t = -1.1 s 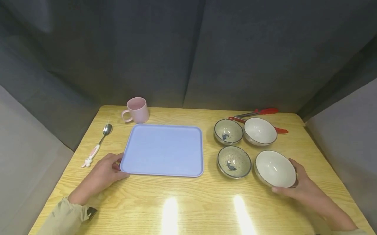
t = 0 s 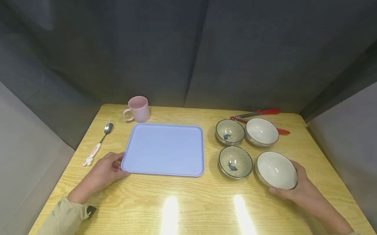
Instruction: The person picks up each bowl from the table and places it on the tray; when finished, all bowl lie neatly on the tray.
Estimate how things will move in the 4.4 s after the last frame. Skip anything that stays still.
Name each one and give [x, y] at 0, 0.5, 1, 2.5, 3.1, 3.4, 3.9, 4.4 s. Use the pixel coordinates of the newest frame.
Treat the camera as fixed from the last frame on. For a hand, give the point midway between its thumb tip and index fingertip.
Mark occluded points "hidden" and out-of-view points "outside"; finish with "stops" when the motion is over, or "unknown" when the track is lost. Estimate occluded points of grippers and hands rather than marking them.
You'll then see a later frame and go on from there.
white bowl with dark rim: [277, 171] [278, 172] [278, 172] [261, 147] [238, 138] [225, 134] [207, 133] [190, 127]
right hand: [285, 171] [286, 172] [286, 172] [270, 149] [247, 139] [234, 135] [218, 133] [201, 128]

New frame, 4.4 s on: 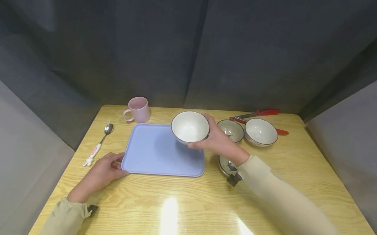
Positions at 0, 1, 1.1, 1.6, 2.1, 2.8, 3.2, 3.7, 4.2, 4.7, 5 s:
white bowl with dark rim: [190, 128] [159, 121] [157, 121] [153, 123] [152, 126] stops
right hand: [201, 129] [170, 121] [168, 121] [163, 122] [161, 125] [162, 126] [164, 122] [170, 114] [175, 115] [184, 118] [197, 119]

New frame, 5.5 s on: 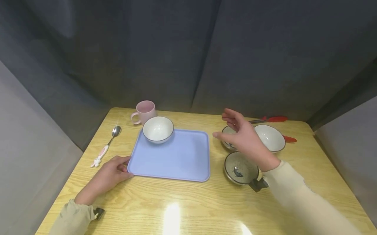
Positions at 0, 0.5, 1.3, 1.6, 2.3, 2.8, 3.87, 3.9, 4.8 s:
right hand: [224, 121] [243, 120] [267, 123] [272, 124] [280, 127] [281, 132] [275, 139] stops

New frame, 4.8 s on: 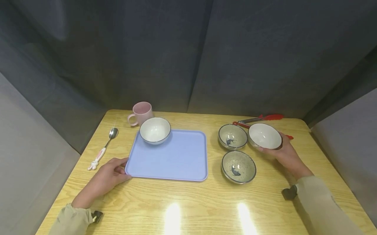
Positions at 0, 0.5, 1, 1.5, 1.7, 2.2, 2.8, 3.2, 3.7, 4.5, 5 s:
white bowl with dark rim: [265, 137] [266, 137] [267, 138] [267, 136] [266, 135] [263, 132] [258, 131] [252, 130] [242, 129] [220, 133] [205, 137]
right hand: [270, 138] [273, 138] [274, 139] [275, 137] [274, 136] [271, 134] [267, 132] [261, 131] [251, 130] [230, 133] [216, 138]

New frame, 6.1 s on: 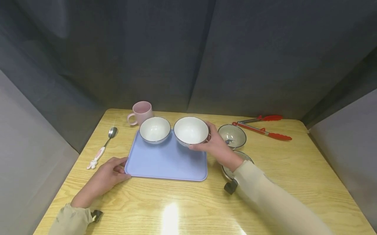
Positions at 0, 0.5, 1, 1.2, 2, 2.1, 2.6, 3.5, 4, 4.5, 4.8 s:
right hand: [202, 133] [200, 132] [199, 133] [199, 134] [197, 137] [197, 137] [198, 135] [202, 130] [206, 130] [216, 134] [223, 139]

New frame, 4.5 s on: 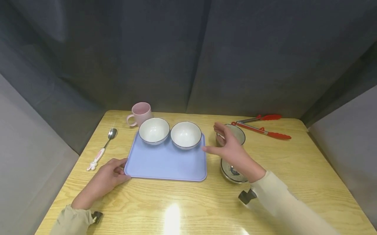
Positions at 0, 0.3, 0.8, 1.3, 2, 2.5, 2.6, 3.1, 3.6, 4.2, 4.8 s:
gray-green bowl with blue motif: [234, 170] [234, 170] [234, 170] [234, 170] [234, 170] [234, 170] [234, 170] [237, 164] stops
right hand: [215, 134] [222, 139] [234, 145] [247, 152] [250, 164] [246, 167] [246, 167] [246, 168] [245, 168] stops

